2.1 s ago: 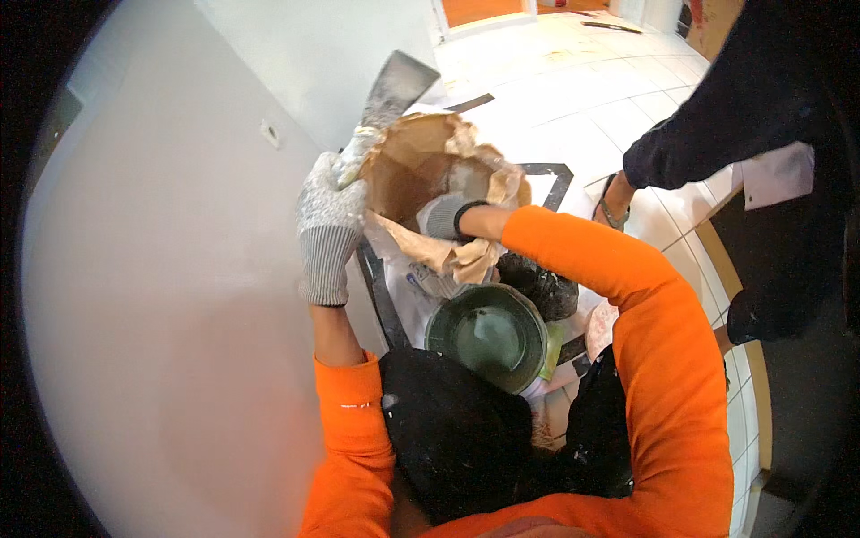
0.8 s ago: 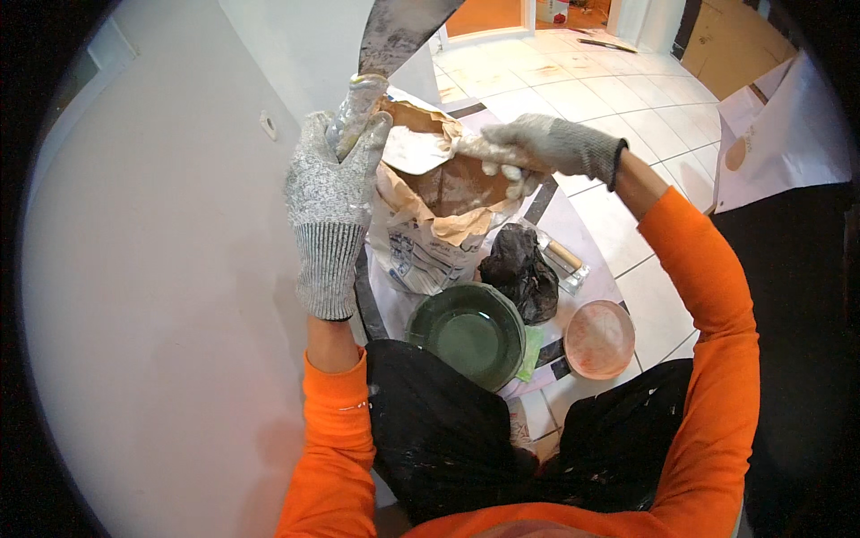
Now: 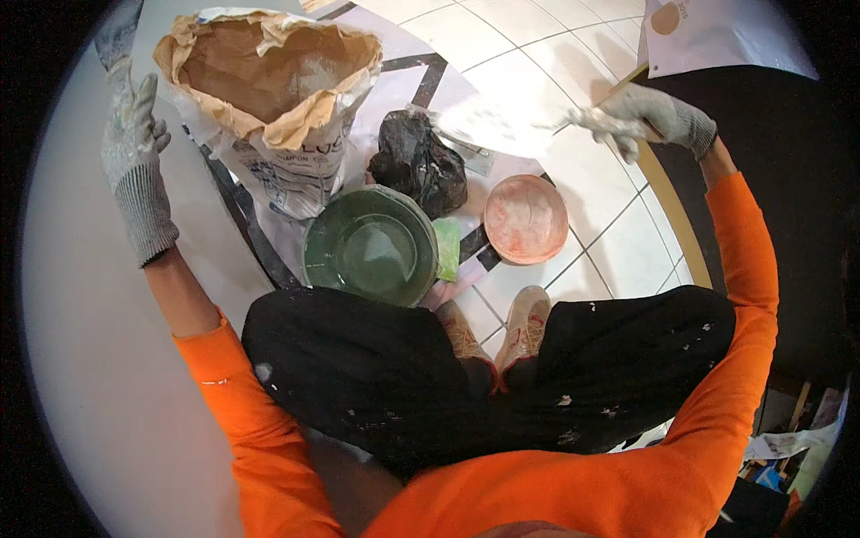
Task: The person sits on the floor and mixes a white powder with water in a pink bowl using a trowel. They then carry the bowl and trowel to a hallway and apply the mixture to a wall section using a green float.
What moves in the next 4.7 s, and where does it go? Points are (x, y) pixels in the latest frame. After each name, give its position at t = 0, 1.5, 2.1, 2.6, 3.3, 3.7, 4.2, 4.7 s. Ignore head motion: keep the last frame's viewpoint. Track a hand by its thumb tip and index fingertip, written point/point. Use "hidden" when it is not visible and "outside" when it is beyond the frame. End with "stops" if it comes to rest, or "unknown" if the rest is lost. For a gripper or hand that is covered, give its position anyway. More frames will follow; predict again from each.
metal putty knife: (117, 56) (174, 31) (170, 40) (194, 32) (175, 31) (142, 14) (125, 29) (125, 27)
pointed trowel: (508, 125) outside hidden hidden (233, 111) (274, 47) (528, 170) (534, 213)
paper bag of white powder: (275, 121) (275, 121) (261, 112) (264, 123) (255, 119) (276, 123) stops
left hand: (147, 92)/(147, 85) (197, 91)/(157, 95) (174, 129)/(154, 111) (180, 131)/(158, 108) (166, 108)/(145, 107) (153, 77)/(123, 95) (153, 86)/(148, 84) (147, 84)/(133, 95)
right hand: (610, 119)/(603, 134) outside (252, 107)/(257, 103) (277, 147)/(275, 144) (281, 93)/(298, 83) outside/(411, 11) (615, 144)/(610, 148) (567, 198)/(567, 189)

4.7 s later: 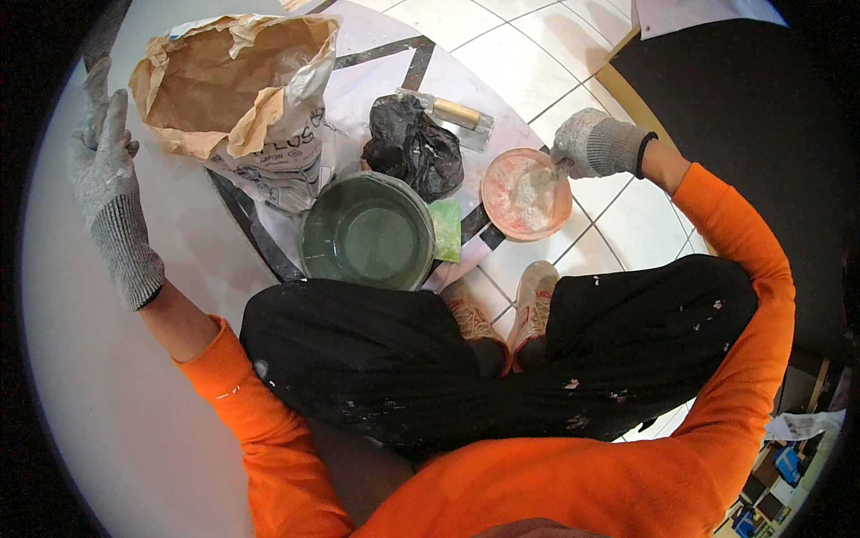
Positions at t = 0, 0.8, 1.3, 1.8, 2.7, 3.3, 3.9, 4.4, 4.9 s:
metal putty knife: hidden (111, 57) (116, 52) (131, 54) (134, 65) (158, 53) (152, 57) (122, 50) hidden
pointed trowel: (536, 186) (538, 189) (530, 185) (546, 161) (209, 85) (208, 100) (208, 112) (355, 35) (549, 168)
left hand: (124, 103)/(114, 115) (132, 100)/(119, 119) (140, 99)/(124, 117) (142, 104)/(142, 103) (162, 94)/(145, 117) (162, 124)/(147, 127) (156, 114)/(140, 129) (133, 106)/(125, 119) (122, 105)/(111, 97)
right hand: (570, 168)/(570, 159) (575, 158)/(572, 150) (586, 168)/(571, 165) (609, 143)/(598, 129) (262, 30)/(303, 1) (233, 144)/(235, 137) (253, 51)/(285, 58) outside (595, 153)/(598, 138)

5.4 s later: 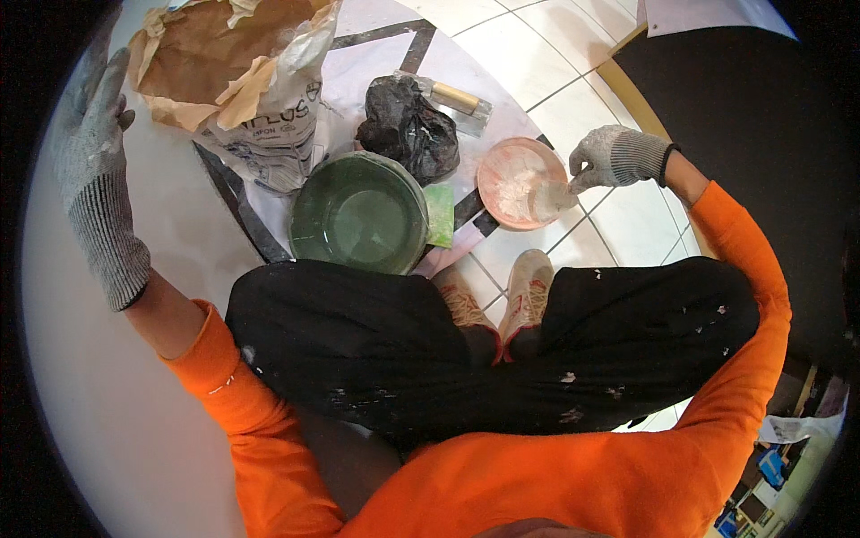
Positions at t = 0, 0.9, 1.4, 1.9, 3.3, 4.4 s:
metal putty knife: hidden hidden hidden hidden (482, 167) (425, 181)
pointed trowel: (551, 200) (434, 12) hidden hidden hidden hidden
green bucket: (359, 215) (359, 215) (359, 215) (359, 215) (355, 231) (382, 230)
left hand: (119, 68)/(106, 63) (125, 54)/(123, 50) (128, 36)/(117, 54) (386, 0)/outside (380, 178)/(379, 166) (342, 175)/(352, 154)
right hand: (576, 185)/(586, 170) outside outside outside (466, 204)/(464, 207) (427, 241)/(403, 230)

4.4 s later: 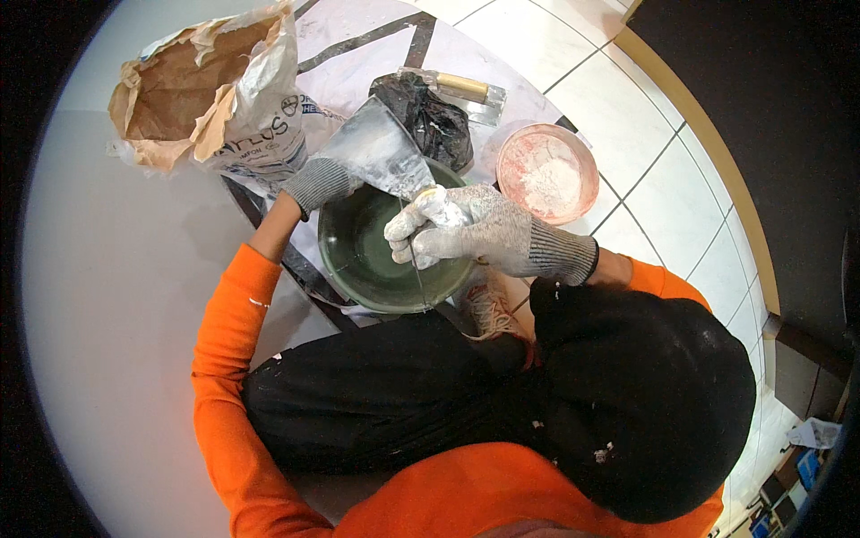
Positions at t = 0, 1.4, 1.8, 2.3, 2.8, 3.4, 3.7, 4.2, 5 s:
metal putty knife: (414, 186) (545, 119) (583, 111) (599, 110) (600, 112) (599, 113) (600, 113) (598, 113) (533, 110)
green bucket: (395, 235) (470, 203) (489, 197) (502, 194) (504, 190) (503, 189) (504, 189) (503, 189) (480, 192)
left hand: (355, 181)/(364, 159) (401, 146)/(395, 158) (412, 136)/(414, 147) (417, 135)/(429, 135) (427, 139)/(436, 131) (425, 130)/(439, 127) (427, 132)/(442, 126) (430, 132)/(444, 125) (401, 144)/(414, 131)
right hand: (419, 252)/(398, 239) (535, 184)/(491, 170) (579, 160)/(528, 153) (589, 160)/(551, 150) (589, 158)/(551, 151) (589, 159)/(556, 151) (593, 159)/(554, 152) (590, 159)/(552, 152) (529, 177)/(488, 171)

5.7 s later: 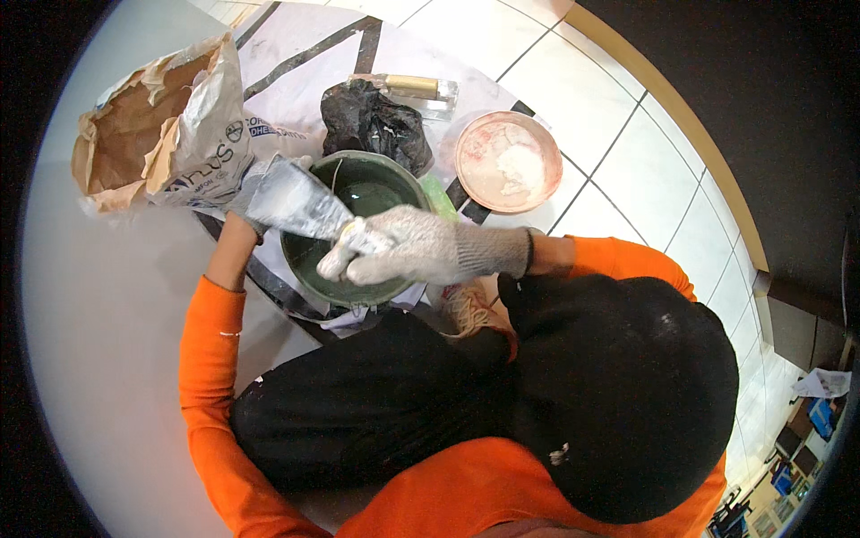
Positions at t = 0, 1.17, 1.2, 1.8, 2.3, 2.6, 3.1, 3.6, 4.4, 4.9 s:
metal putty knife: (339, 226) (567, 144) (566, 143) (570, 154) (574, 157) (574, 159) (612, 141) (591, 135) (561, 170) (548, 179)
pink bowl: (508, 161) (513, 164) (512, 164) (514, 169) (516, 175) (517, 184) stops
left hand: (299, 192)/(307, 162) (313, 173)/(312, 154) (312, 173)/(311, 153) (448, 107)/(452, 83) (504, 133)/(497, 120) (496, 146)/(499, 130) (495, 164)/(512, 132) (492, 173)/(512, 134) (492, 170)/(508, 139) (492, 160)/(511, 134)
right hand: (356, 280)/(338, 272) (557, 160)/(560, 167) (556, 160)/(559, 167) (558, 172)/(559, 179) (564, 176)/(564, 181) (565, 178)/(563, 180) (614, 167)/(620, 136) (630, 148)/(635, 131) (569, 169)/(576, 156) (557, 180)/(560, 164)

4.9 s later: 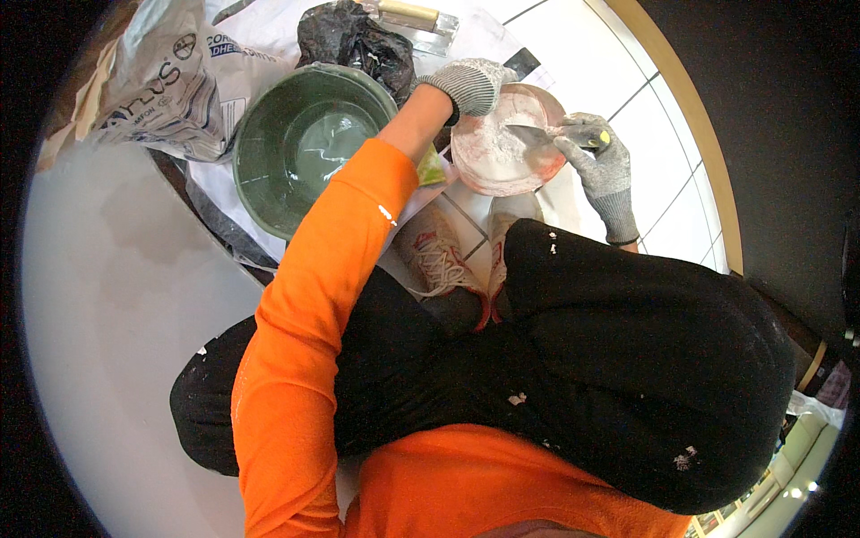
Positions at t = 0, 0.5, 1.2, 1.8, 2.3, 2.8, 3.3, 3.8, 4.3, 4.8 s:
metal putty knife: (548, 136) (541, 142) (539, 136) (543, 134) (540, 138) (526, 148) (528, 148) (525, 149) (521, 148) (548, 129)
right hand: (559, 139)/(565, 122) (551, 147)/(556, 127) (546, 147)/(553, 125) (550, 146)/(556, 127) (551, 149)/(554, 128) (535, 157)/(535, 138) (535, 159)/(536, 143) (531, 161)/(532, 139) (525, 162)/(526, 139) (555, 146)/(559, 122)

